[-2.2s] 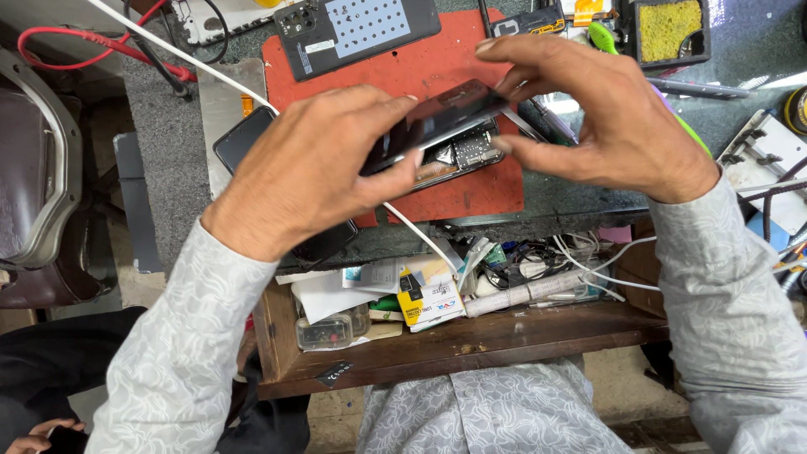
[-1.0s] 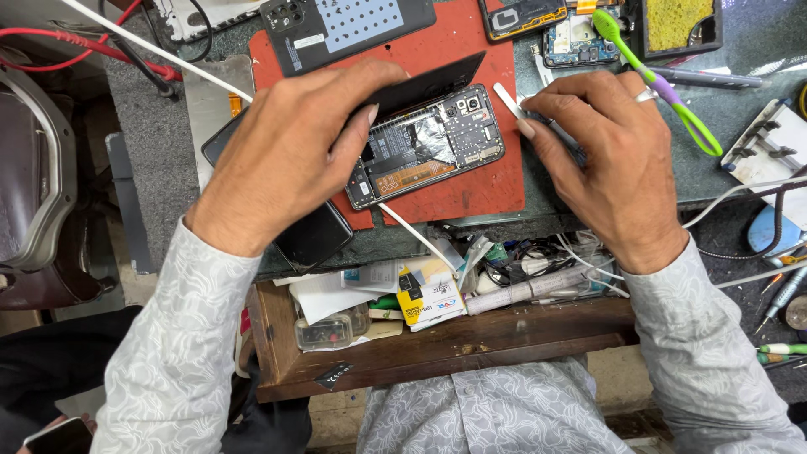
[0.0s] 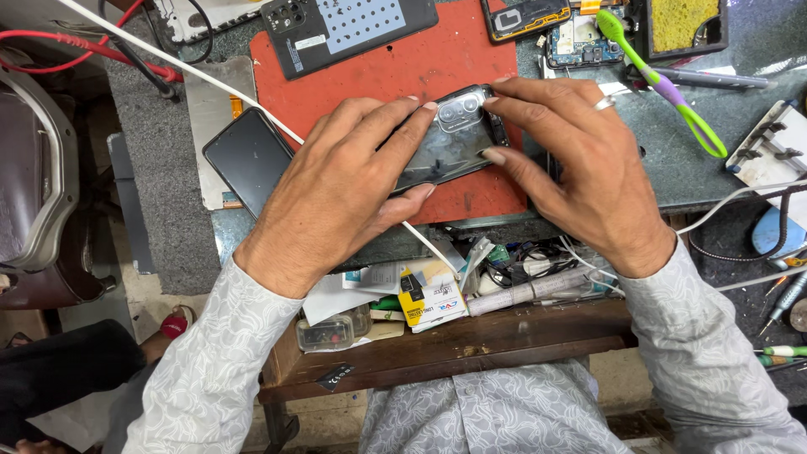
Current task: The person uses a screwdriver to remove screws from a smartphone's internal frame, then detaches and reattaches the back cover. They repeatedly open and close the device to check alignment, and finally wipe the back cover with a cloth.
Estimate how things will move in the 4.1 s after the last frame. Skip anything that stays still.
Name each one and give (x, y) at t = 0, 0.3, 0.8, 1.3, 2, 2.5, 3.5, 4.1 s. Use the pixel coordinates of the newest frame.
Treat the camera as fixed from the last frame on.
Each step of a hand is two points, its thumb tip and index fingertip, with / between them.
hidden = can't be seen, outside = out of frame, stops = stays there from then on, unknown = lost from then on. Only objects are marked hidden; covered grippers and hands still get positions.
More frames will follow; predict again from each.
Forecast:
smartphone body with exposed internals: (429, 149) (428, 149) (423, 150) (429, 147) (437, 145) (489, 176) (514, 207) (497, 235)
glossy black phone back cover: (426, 144) (427, 147) (424, 149) (430, 146) (437, 145) (485, 177) (507, 207) (502, 233)
left hand: (426, 195)/(424, 111) (435, 196)/(432, 100) (433, 201)/(442, 95) (442, 196)/(440, 96) (458, 190)/(455, 97) (503, 193)/(491, 163) (505, 243)/(535, 153) (495, 231)/(433, 122)
right hand: (488, 157)/(492, 100) (479, 202)/(473, 90) (489, 179)/(469, 76) (499, 182)/(474, 85) (495, 176)/(488, 86) (531, 175)/(537, 145) (575, 167)/(571, 152) (508, 344)/(500, 208)

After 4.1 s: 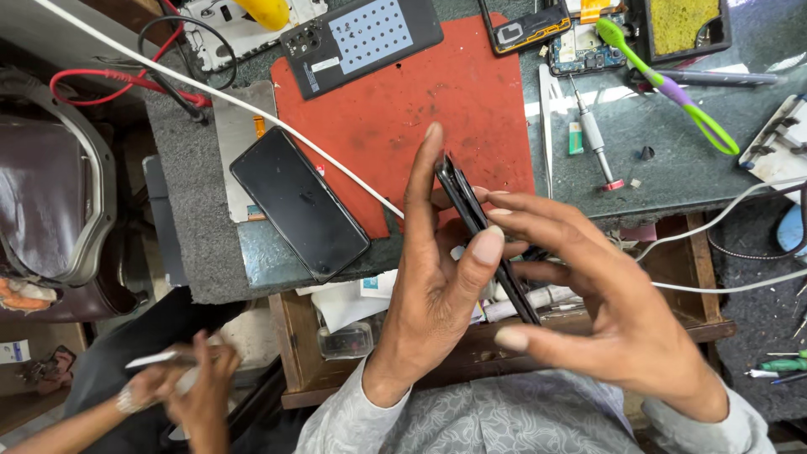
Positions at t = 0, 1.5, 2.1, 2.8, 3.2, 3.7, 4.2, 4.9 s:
smartphone body with exposed internals: (485, 242) (443, 262) (445, 265) (456, 277) (457, 277) (456, 275) (469, 284) (454, 350)
glossy black phone back cover: (494, 240) (542, 242) (548, 246) (581, 267) (578, 266) (580, 265) (580, 267) (534, 210)
left hand: (484, 239)/(429, 136) (409, 243)/(391, 175) (407, 246)/(402, 182) (425, 255)/(421, 192) (429, 253)/(422, 193) (430, 249)/(426, 197) (454, 266)/(437, 215) (457, 326)/(441, 260)
right hand: (503, 345)/(494, 215) (541, 282)/(537, 224) (550, 284)/(541, 225) (574, 313)/(565, 266) (572, 310)/(563, 261) (570, 308)/(562, 260) (561, 294)/(571, 228) (546, 238)/(563, 155)

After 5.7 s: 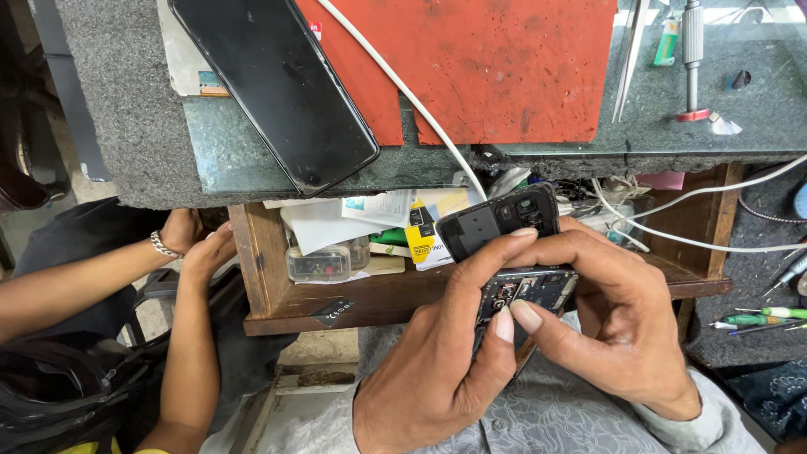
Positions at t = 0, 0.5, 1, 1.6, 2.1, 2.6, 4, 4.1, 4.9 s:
smartphone body with exposed internals: (520, 315) (523, 315) (478, 313) (436, 271) (433, 278) (448, 272) (477, 257) (478, 257) (464, 271)
glossy black phone back cover: (508, 237) (515, 236) (603, 228) (507, 366) (450, 393) (558, 259) (488, 248) (489, 248) (478, 268)
left hand: (510, 314)/(516, 227) (514, 314)/(520, 233) (410, 245)/(486, 209) (352, 249)/(406, 164) (368, 265)/(399, 174) (400, 278)/(398, 162) (434, 298)/(433, 160) (434, 297)/(433, 159) (455, 265)/(445, 148)
right hand: (525, 316)/(517, 268) (523, 312)/(522, 271) (603, 250)/(672, 152) (607, 387)/(543, 349) (552, 415)/(504, 378) (622, 355)/(570, 271) (498, 331)/(480, 266) (494, 331)/(477, 268) (495, 352)/(492, 264)

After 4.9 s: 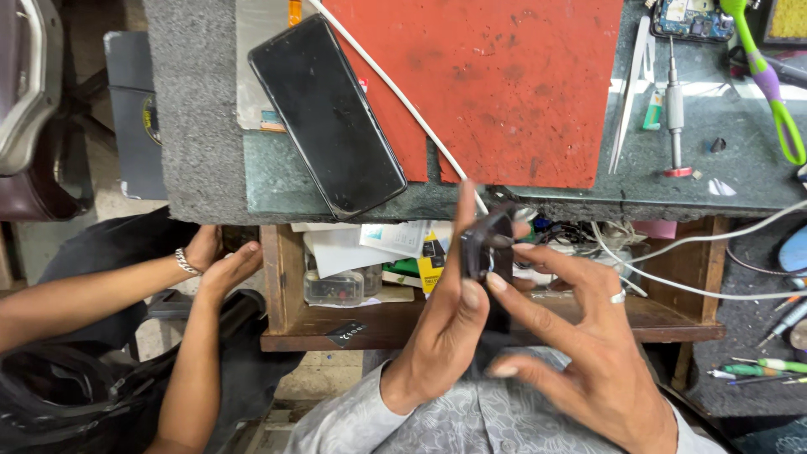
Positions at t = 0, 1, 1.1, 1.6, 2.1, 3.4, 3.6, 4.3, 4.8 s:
smartphone body with exposed internals: (479, 293) (552, 343) (553, 343) (553, 341) (540, 334) (516, 283) (517, 286) (508, 285) (501, 281)
glossy black phone back cover: (492, 290) (556, 341) (557, 341) (555, 339) (543, 332) (524, 288) (525, 291) (548, 292) (559, 301)
left hand: (477, 282)/(466, 185) (574, 348)/(537, 250) (572, 345)/(538, 251) (572, 341)/(540, 251) (563, 341)/(547, 254) (520, 283)/(495, 202) (520, 285)/(496, 204) (470, 252)/(479, 192) (467, 251)/(483, 194)
right hand: (503, 371)/(503, 288) (587, 307)/(575, 300) (586, 309)/(574, 299) (583, 320)/(571, 304) (572, 313)/(564, 298) (536, 349)/(535, 245) (538, 345)/(540, 241) (559, 344)/(571, 235) (578, 342)/(589, 232)

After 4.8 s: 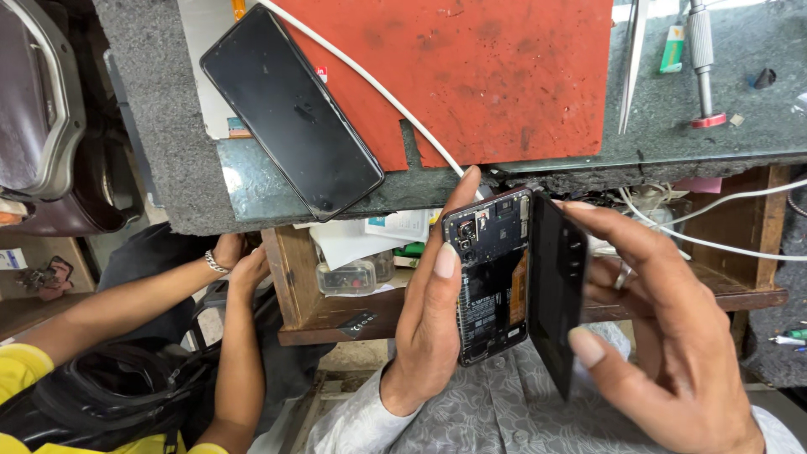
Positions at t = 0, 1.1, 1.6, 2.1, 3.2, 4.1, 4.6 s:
smartphone body with exposed internals: (488, 276) (496, 348) (500, 349) (505, 348) (504, 341) (503, 287) (506, 268)
glossy black phone back cover: (556, 293) (558, 293) (561, 294) (571, 299) (631, 337) (605, 244) (598, 231)
left hand: (443, 250)/(467, 179) (463, 308)/(487, 268) (468, 310)/(488, 272) (470, 309)/(493, 267) (466, 296)/(486, 263) (443, 256)/(489, 189) (461, 239)/(491, 161)
right hand: (580, 337)/(586, 212) (549, 301)/(533, 271) (556, 308)/(543, 276) (570, 303)/(555, 269) (707, 346)/(609, 304) (622, 336)/(629, 242) (597, 315)/(616, 229)

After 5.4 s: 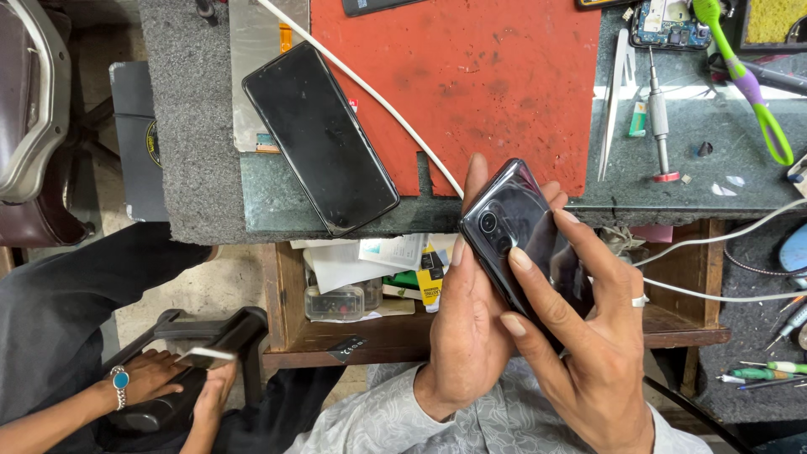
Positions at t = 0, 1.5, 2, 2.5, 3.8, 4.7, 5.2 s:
smartphone body with exposed internals: (523, 259) (539, 343) (527, 345) (529, 332) (519, 327) stops
glossy black phone back cover: (530, 252) (543, 339) (533, 343) (534, 330) (526, 327) stops
left hand: (452, 238)/(479, 165) (562, 339)/(552, 254) (538, 313)/(533, 239) (530, 309)/(536, 233) (540, 308)/(545, 240) (504, 284)/(528, 238) (495, 277)/(532, 240)
right hand: (506, 321)/(517, 257) (570, 319)/(561, 307) (539, 437)/(587, 260) (507, 409)/(554, 286) (502, 412)/(543, 291) (510, 409)/(518, 317) (503, 412)/(519, 301)

